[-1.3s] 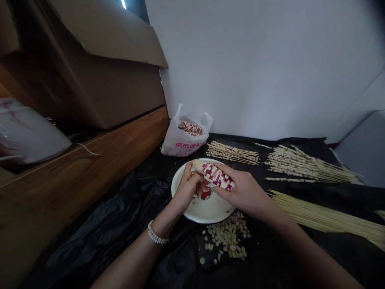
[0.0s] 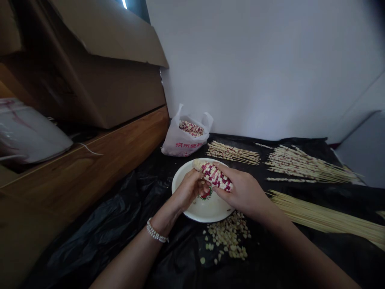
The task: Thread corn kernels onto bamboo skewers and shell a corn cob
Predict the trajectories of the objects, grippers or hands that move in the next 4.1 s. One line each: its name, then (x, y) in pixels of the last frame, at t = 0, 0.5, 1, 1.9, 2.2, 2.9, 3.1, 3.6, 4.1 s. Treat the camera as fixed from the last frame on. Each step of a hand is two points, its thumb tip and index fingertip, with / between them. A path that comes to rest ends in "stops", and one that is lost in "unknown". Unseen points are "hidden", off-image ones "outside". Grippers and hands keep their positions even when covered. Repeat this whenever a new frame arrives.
left hand: (206, 175)/(208, 177) (204, 176)/(206, 177) (203, 176)/(205, 182) (200, 174)/(203, 182) (202, 184)/(201, 181) (204, 178)/(203, 183) (204, 181)/(202, 177) (206, 172)/(206, 176) (205, 179)/(203, 176)

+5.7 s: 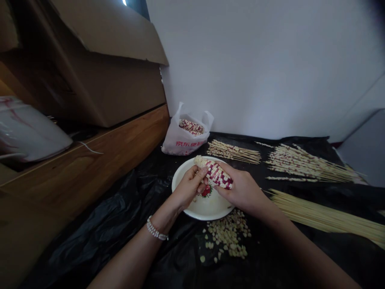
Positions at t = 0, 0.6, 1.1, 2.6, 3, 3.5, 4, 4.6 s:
purple and white corn cob: (215, 173) (214, 173) (213, 174) (213, 175) (211, 177) (214, 175) (211, 176) (209, 178)

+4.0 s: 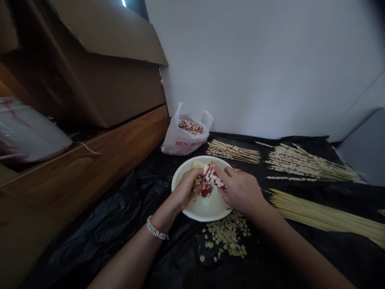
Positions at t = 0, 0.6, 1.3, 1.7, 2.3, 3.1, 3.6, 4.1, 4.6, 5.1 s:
left hand: (202, 170)/(204, 182) (202, 178)/(200, 180) (206, 167)/(204, 177) (208, 166)/(205, 173) (206, 165)/(204, 176) (206, 165)/(203, 173) (207, 168)/(204, 173) (210, 169)/(206, 172) (201, 163)/(204, 175) (205, 168)/(204, 172)

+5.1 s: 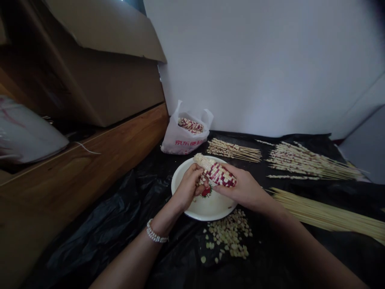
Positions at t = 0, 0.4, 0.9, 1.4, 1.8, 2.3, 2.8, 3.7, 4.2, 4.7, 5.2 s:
left hand: (206, 168)/(205, 172) (203, 164)/(203, 175) (197, 162)/(202, 176) (201, 163)/(202, 176) (206, 166)/(204, 172) (210, 170)/(205, 174) (195, 160)/(203, 175) unknown

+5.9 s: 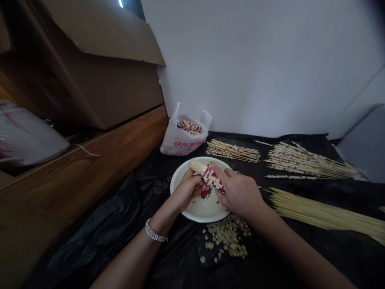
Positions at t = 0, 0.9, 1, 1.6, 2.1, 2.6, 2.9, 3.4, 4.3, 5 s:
left hand: (204, 183)/(204, 173) (205, 179)/(203, 179) (205, 184)/(203, 177) (205, 176)/(202, 178) (205, 174)/(203, 176) (205, 175)/(204, 176) (204, 173)/(203, 175) (204, 173)/(203, 177) (204, 176)/(203, 176) (205, 180)/(204, 174)

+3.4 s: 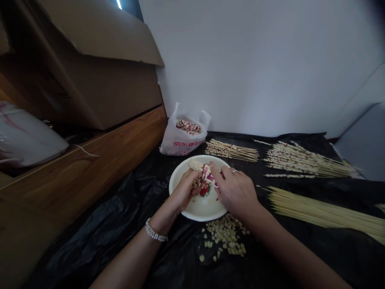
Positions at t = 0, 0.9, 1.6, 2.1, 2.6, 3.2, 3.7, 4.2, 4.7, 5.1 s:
left hand: (203, 172)/(202, 176) (203, 175)/(202, 175) (204, 180)/(203, 174) (205, 173)/(204, 174) (204, 181)/(203, 174) (204, 169)/(204, 174) (202, 166)/(204, 174) (205, 167)/(203, 175) (202, 173)/(202, 178) (200, 165)/(202, 178)

